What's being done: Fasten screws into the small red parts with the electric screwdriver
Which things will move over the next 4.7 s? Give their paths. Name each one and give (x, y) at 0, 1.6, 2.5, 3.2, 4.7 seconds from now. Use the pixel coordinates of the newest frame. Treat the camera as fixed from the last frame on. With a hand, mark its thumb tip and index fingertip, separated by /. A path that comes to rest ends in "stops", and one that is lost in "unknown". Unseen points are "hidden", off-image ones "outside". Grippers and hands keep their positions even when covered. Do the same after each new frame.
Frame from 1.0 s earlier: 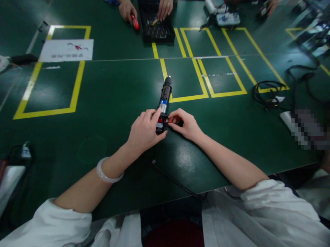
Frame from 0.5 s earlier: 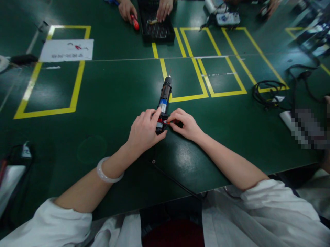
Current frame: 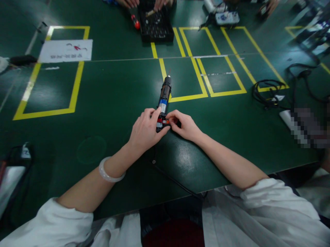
black electric screwdriver with blue label: (163, 103) (54, 85) stops
small red and orange part: (166, 122) (60, 104) (105, 91) (164, 126) (165, 123)
left hand: (167, 127)/(161, 109) (77, 100)/(48, 95) (106, 95)/(107, 91) (163, 123)/(166, 119) (166, 129)/(162, 122)
right hand: (172, 124)/(167, 121) (170, 125)/(165, 121) (170, 125)/(165, 122) (166, 129)/(165, 126) (168, 127)/(167, 124)

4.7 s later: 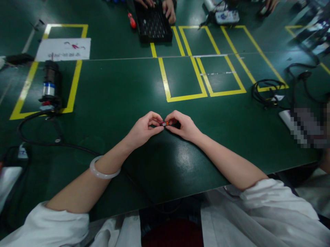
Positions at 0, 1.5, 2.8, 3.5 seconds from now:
black electric screwdriver with blue label: (50, 84) hidden (160, 103) (160, 103)

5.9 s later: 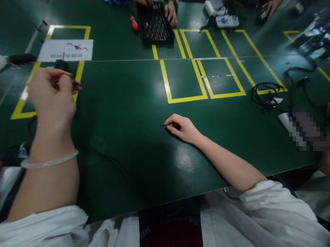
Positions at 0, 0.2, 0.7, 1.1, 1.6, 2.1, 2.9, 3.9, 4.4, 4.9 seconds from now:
black electric screwdriver with blue label: (59, 75) (59, 75) (59, 75) (59, 75) (59, 75) (59, 75) (59, 75) (59, 75) (58, 83) (78, 83)
small red and orange part: (71, 80) (142, 107) (167, 124) (169, 121) (168, 120) (167, 120) stops
left hand: (65, 79)/(67, 75) (143, 105)/(146, 98) (168, 120)/(170, 112) (167, 117)/(167, 122) (170, 123)/(167, 121) (168, 122)/(165, 118) (167, 124)/(164, 116) (100, 90)/(81, 79) (77, 101)/(55, 99) (95, 105)/(74, 93)
right hand: (169, 127)/(166, 127) (169, 127)/(165, 125) (167, 128)/(167, 124) (168, 125)/(169, 122) stops

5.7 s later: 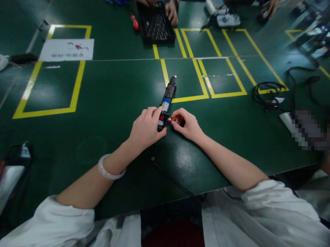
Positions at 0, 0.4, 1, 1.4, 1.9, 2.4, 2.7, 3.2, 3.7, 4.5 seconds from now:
black electric screwdriver with blue label: (167, 101) (167, 101) (167, 101) (167, 99) (116, 85) (72, 84) (50, 84) stops
small red and orange part: (170, 119) (167, 120) (166, 121) (161, 119) (115, 103) (81, 102) (59, 102) (77, 86) (166, 126) (166, 124)
left hand: (164, 126)/(162, 109) (164, 126)/(163, 109) (168, 124)/(162, 108) (163, 121)/(162, 104) (121, 104)/(111, 90) unknown
right hand: (173, 123)/(173, 120) (171, 124)/(169, 123) (174, 123)/(168, 121) (174, 124)/(169, 118) (173, 123)/(169, 120) (173, 124)/(168, 121) (173, 124)/(168, 121) (172, 124)/(168, 121) (168, 131)/(165, 126) (168, 127)/(168, 123)

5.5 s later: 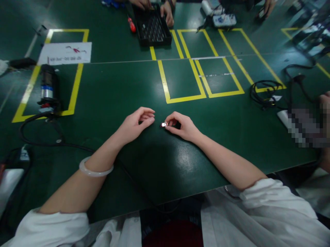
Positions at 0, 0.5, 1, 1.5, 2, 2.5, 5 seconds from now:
black electric screwdriver with blue label: (48, 88) (47, 88) (51, 88) (116, 89) (159, 103) (160, 103) (43, 88)
small red and orange part: (164, 125) (164, 125) (164, 125) (165, 122) (166, 122) (163, 124) (50, 92)
left hand: (157, 122)/(156, 116) (73, 108)/(39, 97) (78, 110)/(50, 98) (131, 113)/(117, 98) (160, 130)/(157, 111) (161, 131)/(158, 111) (62, 96)/(53, 91)
right hand: (166, 128)/(166, 125) (167, 127)/(166, 124) (166, 127)/(166, 124) (167, 125)/(167, 122) (168, 125)/(169, 123) (166, 127)/(166, 125) (171, 120)/(169, 120)

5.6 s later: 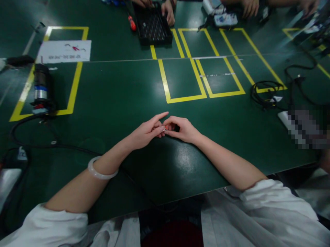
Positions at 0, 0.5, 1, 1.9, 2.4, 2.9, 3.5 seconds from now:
black electric screwdriver with blue label: (42, 88) (42, 88) (42, 88) (42, 88) (50, 87) (54, 86) (140, 93)
small red and orange part: (164, 128) (165, 126) (164, 124) (164, 124) (164, 125) (164, 125) (166, 121)
left hand: (164, 128)/(168, 114) (167, 128)/(164, 127) (165, 129)/(162, 125) (121, 107)/(114, 97) unknown
right hand: (164, 133)/(163, 129) (165, 129)/(165, 125) (166, 128)/(165, 125) (167, 127)/(166, 124) (167, 128)/(166, 125) (167, 127)/(166, 125) (168, 124)/(167, 119)

